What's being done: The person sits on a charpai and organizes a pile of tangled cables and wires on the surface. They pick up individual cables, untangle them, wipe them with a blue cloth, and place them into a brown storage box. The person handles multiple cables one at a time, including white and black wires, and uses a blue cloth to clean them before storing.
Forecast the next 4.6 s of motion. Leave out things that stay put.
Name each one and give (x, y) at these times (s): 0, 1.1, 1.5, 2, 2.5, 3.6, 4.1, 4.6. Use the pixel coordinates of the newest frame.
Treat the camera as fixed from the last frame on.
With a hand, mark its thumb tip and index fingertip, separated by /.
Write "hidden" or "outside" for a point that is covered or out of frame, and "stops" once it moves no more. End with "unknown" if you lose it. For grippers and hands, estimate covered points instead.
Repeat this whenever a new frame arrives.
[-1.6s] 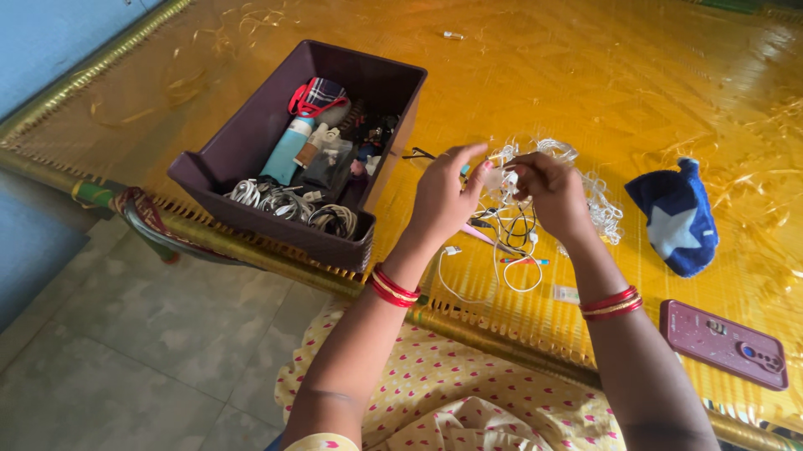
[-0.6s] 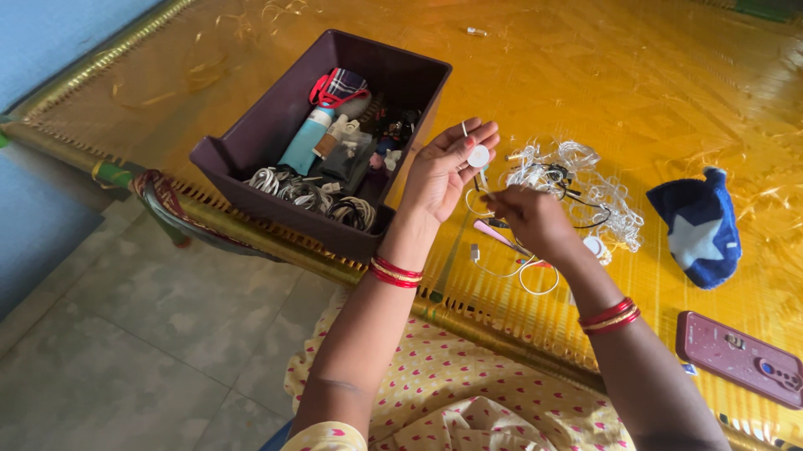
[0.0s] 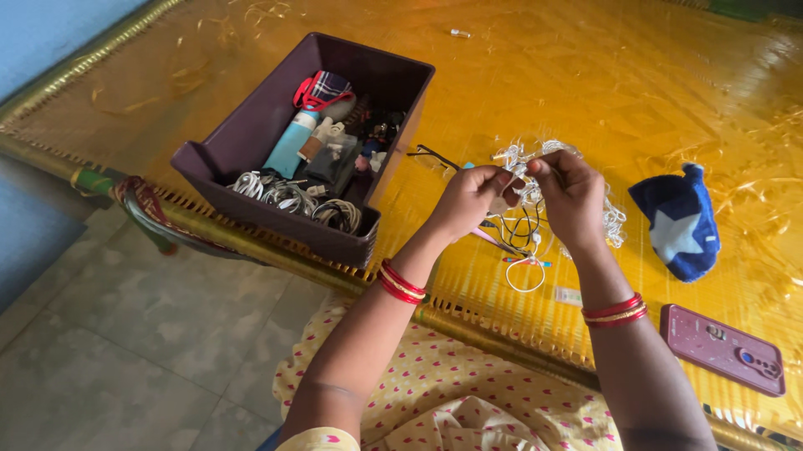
white round-puck charging cable: (514, 185) (506, 177) (522, 190) (514, 204) (523, 191) (518, 184) (513, 171) (503, 174)
left hand: (511, 174)/(521, 191) (502, 165)/(514, 168) (514, 183)/(522, 195) (516, 212)/(531, 209) (513, 192)/(526, 195) (507, 172)/(522, 182) (497, 167)/(504, 177) (488, 163)/(494, 166)
right hand: (536, 165)/(535, 168) (516, 184)/(516, 181) (526, 174)/(534, 174) (520, 180)/(524, 178) (529, 172)/(532, 173) (541, 159)/(526, 161) (536, 161)/(532, 162) (532, 169)/(532, 165)

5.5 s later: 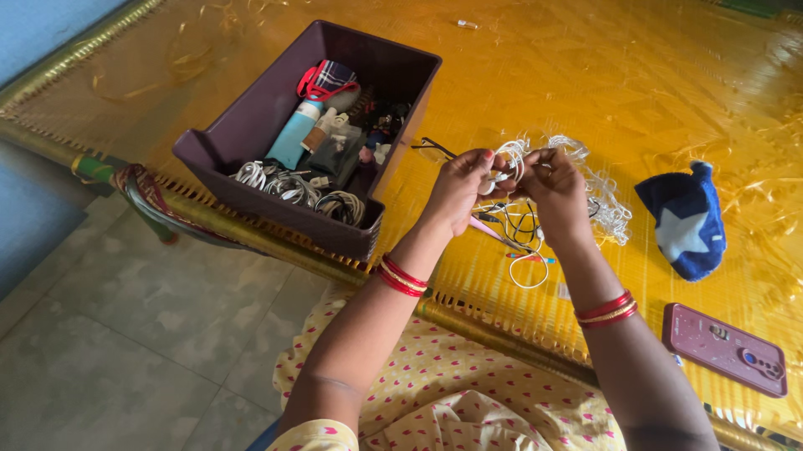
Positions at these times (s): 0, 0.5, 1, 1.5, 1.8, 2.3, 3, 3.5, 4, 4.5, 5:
white round-puck charging cable: (506, 165) (493, 168) (482, 153) (500, 161) (504, 161) (499, 160) (487, 162) (502, 165) stops
left hand: (488, 154)/(501, 165) (481, 151)/(494, 159) (462, 141)/(475, 145) (483, 148)/(496, 155) (488, 153)/(495, 159) (484, 152)/(490, 150) (477, 149)/(488, 153) (488, 160)/(502, 162) (493, 166)/(496, 161) (482, 171)/(484, 157) (485, 158)/(478, 156)
right hand: (523, 167)/(527, 162) (500, 184)/(501, 173) (529, 163)/(531, 158) (517, 170)/(521, 161) (533, 160)/(531, 158) (520, 169)/(519, 159) (496, 193)/(498, 185) (534, 180)/(517, 166) (510, 172)/(503, 182) (519, 167)/(508, 178) (520, 168)/(512, 175)

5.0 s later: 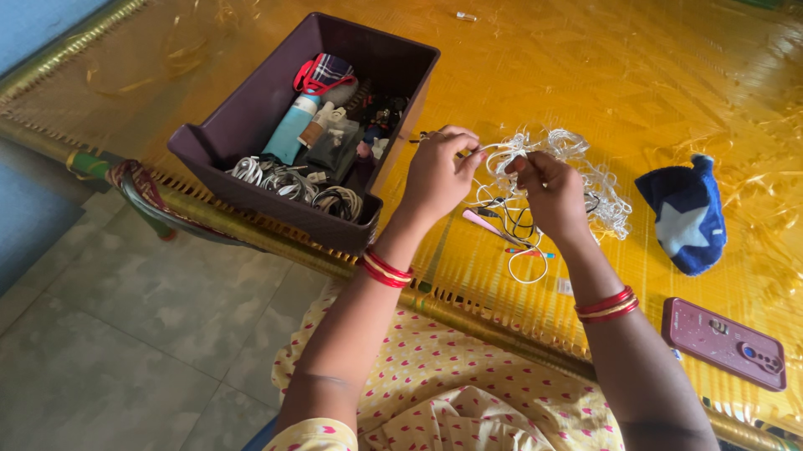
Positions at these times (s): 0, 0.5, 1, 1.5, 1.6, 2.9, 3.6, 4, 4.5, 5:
left hand: (484, 153)/(477, 152) (496, 173)/(502, 166) (489, 148)/(483, 143) (498, 167)/(490, 171) (492, 163)/(491, 164) (495, 171)/(495, 173) (480, 152)/(472, 144) (497, 168)/(496, 146) (483, 151)/(482, 156) (487, 159)/(493, 156)
right hand: (520, 164)/(512, 170) (518, 167)/(509, 170) (503, 172)/(499, 185) (523, 163)/(514, 169) (524, 162)/(517, 168) (517, 164)/(515, 164) (494, 182)/(499, 165) (521, 158)/(523, 150) (510, 174)/(504, 165) (513, 167)/(512, 155)

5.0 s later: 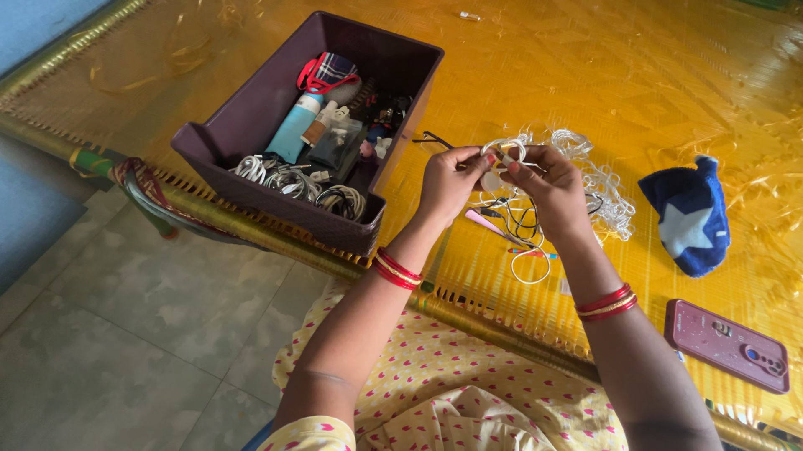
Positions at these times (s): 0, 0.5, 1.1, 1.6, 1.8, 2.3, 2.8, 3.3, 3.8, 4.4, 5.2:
white round-puck charging cable: (501, 159) (504, 163) (507, 158) (401, 132) (365, 174) (352, 195) (354, 203) stops
white flat charging cable with round puck: hidden hidden hidden hidden hidden hidden hidden hidden (576, 202) (506, 164) (597, 122)
tangle of white and black cables: (568, 192) (568, 192) (568, 192) (568, 192) (568, 192) (568, 192) (568, 192) (568, 192) (568, 192) (589, 179) (599, 186)
left hand: (490, 158)/(495, 155) (493, 160)/(497, 160) (496, 163)/(492, 165) (455, 138)/(482, 152) (461, 144)/(476, 147) (457, 143)/(472, 149) (457, 145)/(469, 148) (482, 160)/(487, 161) (480, 203)/(486, 200) (487, 150)/(487, 146) (577, 111)/(564, 109)
right hand: (516, 166)/(516, 155) (528, 171)/(525, 154) (518, 175)/(515, 158) (399, 124)/(391, 115) (342, 159)/(329, 153) (321, 176)/(308, 176) (423, 133)/(411, 124) (538, 188)/(534, 180) (525, 199)/(526, 194) (621, 166)/(620, 155) (669, 143)/(658, 169)

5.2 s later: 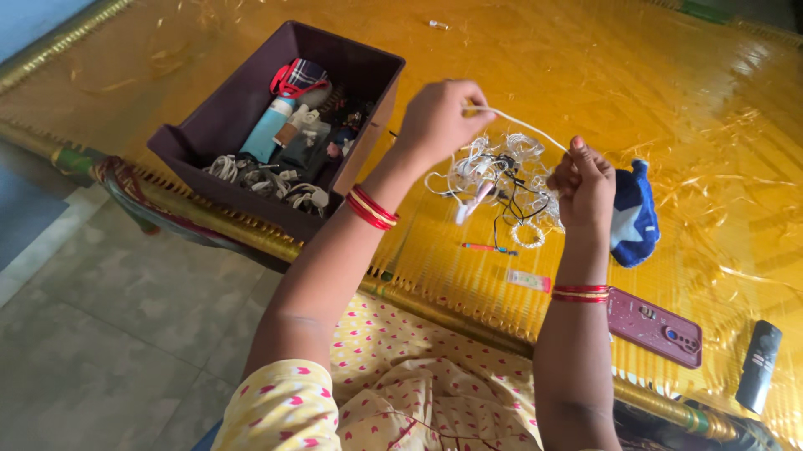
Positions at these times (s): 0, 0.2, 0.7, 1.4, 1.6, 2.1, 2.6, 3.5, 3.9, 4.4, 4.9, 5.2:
white flat charging cable with round puck: (521, 123) (523, 111) (524, 73) (533, 105) (568, 104) (565, 126) (588, 120) (487, 149) (477, 156) (460, 135) (462, 139) (467, 147)
blue cloth with white star: (632, 215) (632, 215) (632, 215) (632, 215) (632, 215) (632, 215) (632, 215) (636, 194) (583, 153) (459, 169) (472, 192) (479, 187)
tangle of white and black cables: (504, 178) (504, 178) (525, 185) (510, 176) (508, 181) (512, 195) (519, 196) (509, 144) stops
left hand: (494, 113)/(484, 111) (480, 104)/(469, 105) (492, 107)/(505, 134) (513, 67)/(516, 93) (531, 92)/(524, 118) (562, 99)/(567, 130) (552, 141)/(532, 149) (470, 141)/(475, 142) (462, 147)/(477, 143) (427, 118)/(466, 116) (443, 126)/(461, 117) (452, 129)/(461, 115)
right hand: (579, 141)/(571, 164) (610, 140)/(602, 166) (576, 165)/(572, 162) (482, 209)/(480, 194) (507, 178)/(503, 155) (515, 172)/(516, 169) (541, 153)/(531, 156) (621, 187)/(663, 170) (580, 154)/(604, 141) (462, 183)/(459, 149) (467, 180)/(468, 158) (492, 147)/(475, 150)

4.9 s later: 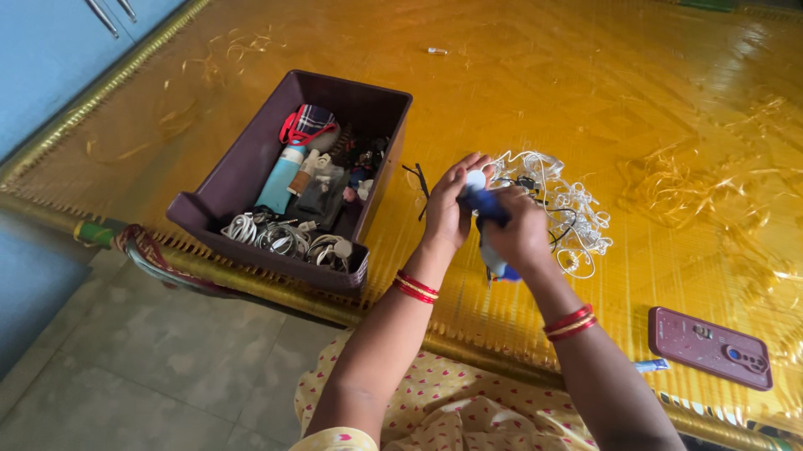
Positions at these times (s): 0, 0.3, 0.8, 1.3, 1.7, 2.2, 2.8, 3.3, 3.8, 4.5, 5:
white flat charging cable with round puck: (478, 177) (485, 184) (501, 185) (468, 172) (474, 176) (482, 180) (468, 178) (453, 162) (481, 187) (486, 188) (487, 174)
blue cloth with white star: (489, 223) (496, 217) (506, 217) (565, 187) (485, 182) (510, 190) (487, 178) (539, 172) (505, 182) (526, 179) (592, 168)
left hand: (458, 167)/(475, 154) (468, 169)/(475, 154) (492, 180)/(490, 168) (473, 176)/(470, 166) (479, 194)/(491, 177) (486, 184)/(486, 181) (476, 177)/(473, 170) (445, 166)/(426, 143) (498, 193)/(491, 182) (502, 190)/(486, 181) (459, 176)/(461, 180)
right hand: (489, 220)/(488, 197) (512, 183)/(493, 187) (495, 193)/(497, 193) (584, 161)/(593, 152) (486, 214)/(482, 168) (512, 200)/(523, 166) (492, 204)/(499, 164) (542, 191)/(547, 159) (517, 200)/(512, 167) (544, 190)/(530, 168) (601, 179)/(605, 152)

